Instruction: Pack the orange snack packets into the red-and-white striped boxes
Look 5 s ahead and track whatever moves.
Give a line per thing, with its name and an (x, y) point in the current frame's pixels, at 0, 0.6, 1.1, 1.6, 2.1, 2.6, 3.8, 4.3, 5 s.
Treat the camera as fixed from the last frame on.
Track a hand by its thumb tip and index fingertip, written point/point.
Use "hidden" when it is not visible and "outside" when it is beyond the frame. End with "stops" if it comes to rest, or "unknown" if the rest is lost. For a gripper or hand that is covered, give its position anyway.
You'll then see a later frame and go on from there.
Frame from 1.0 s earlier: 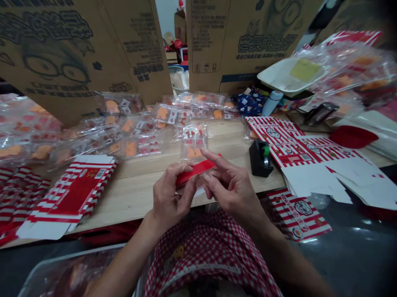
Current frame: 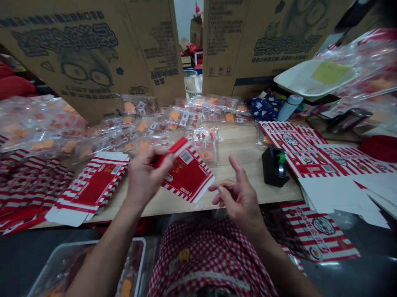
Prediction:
red-and-white striped box: (185, 172) (172, 195) (176, 194) (191, 204) (203, 236) (207, 238) (193, 229) (191, 223) (199, 227)
clear packet with orange snack: (205, 145) (205, 145) (197, 150) (201, 141) (199, 165) (201, 161) hidden (227, 161) (218, 132)
left hand: (173, 158)/(169, 157) (162, 221)/(169, 207) (182, 213)/(177, 184) (187, 181)/(184, 184) (183, 191)/(189, 192) (185, 193)/(182, 187) (178, 189)/(173, 187) (181, 191)/(174, 186) (182, 195)/(181, 185)
right hand: (219, 186)/(229, 158) (206, 168)/(201, 148) (201, 140)/(203, 142) (211, 148)/(216, 143) (211, 171)/(203, 150) (213, 159)/(207, 145) unknown

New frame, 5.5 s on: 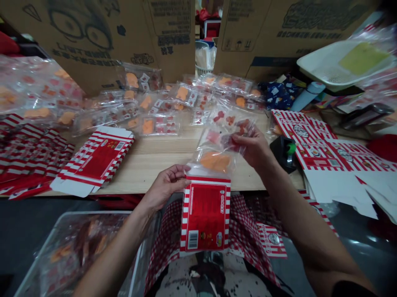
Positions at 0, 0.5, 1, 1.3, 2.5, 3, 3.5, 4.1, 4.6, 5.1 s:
red-and-white striped box: (206, 212) (209, 214) (210, 217) (208, 217) (204, 216) (206, 214) (206, 169) (202, 136) (201, 147) (199, 144)
clear packet with orange snack: (222, 140) (217, 148) (211, 158) (207, 157) (202, 175) (205, 178) hidden hidden hidden hidden
left hand: (191, 182)/(189, 170) (196, 185)/(189, 177) (196, 184)/(189, 166) (196, 174)/(177, 141) (188, 166)/(187, 170) (194, 180)/(193, 179) (187, 162)/(169, 138) (185, 138)/(169, 128) (181, 144)/(177, 131) (189, 156)/(188, 130)
right hand: (231, 137)/(236, 126) (230, 139)/(230, 138) (216, 150)/(216, 144) (216, 158)/(213, 149) (222, 167)/(217, 167) (222, 176)/(217, 180) (234, 160)/(237, 141) (226, 136)/(225, 118) (225, 142)/(224, 134) (227, 151)/(227, 122)

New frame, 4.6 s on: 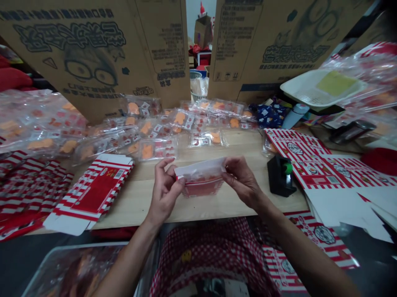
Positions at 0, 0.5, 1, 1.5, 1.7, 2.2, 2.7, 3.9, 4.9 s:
red-and-white striped box: (202, 180) (199, 177) (196, 178) (200, 180) (207, 178) (207, 175) (206, 176) (205, 181) (218, 181)
left hand: (182, 178)/(178, 164) (190, 191)/(188, 163) (191, 188)/(194, 172) (186, 175)/(189, 176) (187, 170)/(190, 169) (191, 163)/(182, 159) (187, 173)/(181, 158) (196, 175)/(196, 168) (214, 176)/(225, 168)
right hand: (224, 174)/(223, 166) (227, 185)/(224, 162) (196, 192)/(183, 181) (215, 176)/(206, 171) (236, 176)/(226, 162) (231, 172)/(228, 157) (229, 169)/(226, 152) (225, 172)/(211, 169) (245, 178)/(239, 166)

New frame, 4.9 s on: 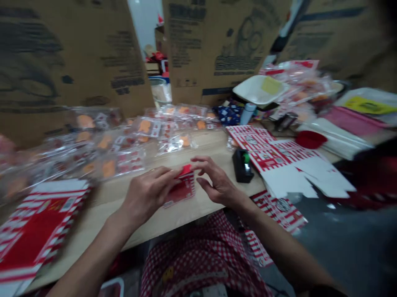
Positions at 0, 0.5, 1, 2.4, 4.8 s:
red-and-white striped box: (180, 186) (192, 181) (191, 180) (188, 179) hidden
red-and-white striped box: (34, 233) (34, 233) (34, 233) (34, 233) outside
left hand: (175, 182)/(185, 172) (189, 175)/(189, 169) (184, 180)/(185, 180) (179, 183)/(181, 182) (48, 250)/(55, 239)
right hand: (207, 177)/(198, 167) (248, 166)/(248, 169) unknown

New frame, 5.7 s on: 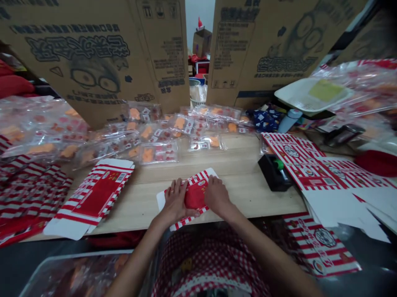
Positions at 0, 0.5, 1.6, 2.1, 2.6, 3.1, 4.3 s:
red-and-white striped box: (189, 197) (180, 205) (201, 191) (219, 189) (210, 180) (207, 221) (209, 230)
left hand: (198, 215)/(188, 182) (202, 218)/(187, 180) (193, 190)/(193, 184) (201, 189)/(200, 183) (192, 189)/(194, 194) (185, 189)/(180, 179) (198, 206)/(197, 199)
right hand: (208, 191)/(209, 179) (203, 181)/(204, 182) (217, 160)/(211, 164) (222, 158)/(220, 175) (225, 153)/(218, 154) (214, 186)/(209, 181) (213, 203)/(211, 206)

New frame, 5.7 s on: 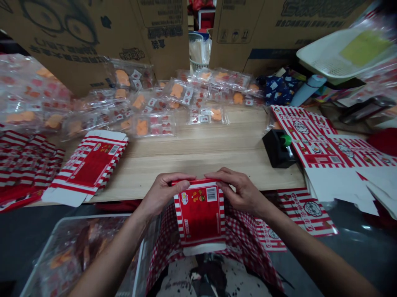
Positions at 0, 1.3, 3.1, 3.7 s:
red-and-white striped box: (200, 214) (209, 176) (226, 145) (222, 146)
left hand: (192, 183)/(195, 179) (200, 192)/(211, 172) (217, 142)/(221, 138) (219, 153)/(215, 141)
right hand: (220, 183)/(203, 176) (212, 175)/(219, 184) unknown

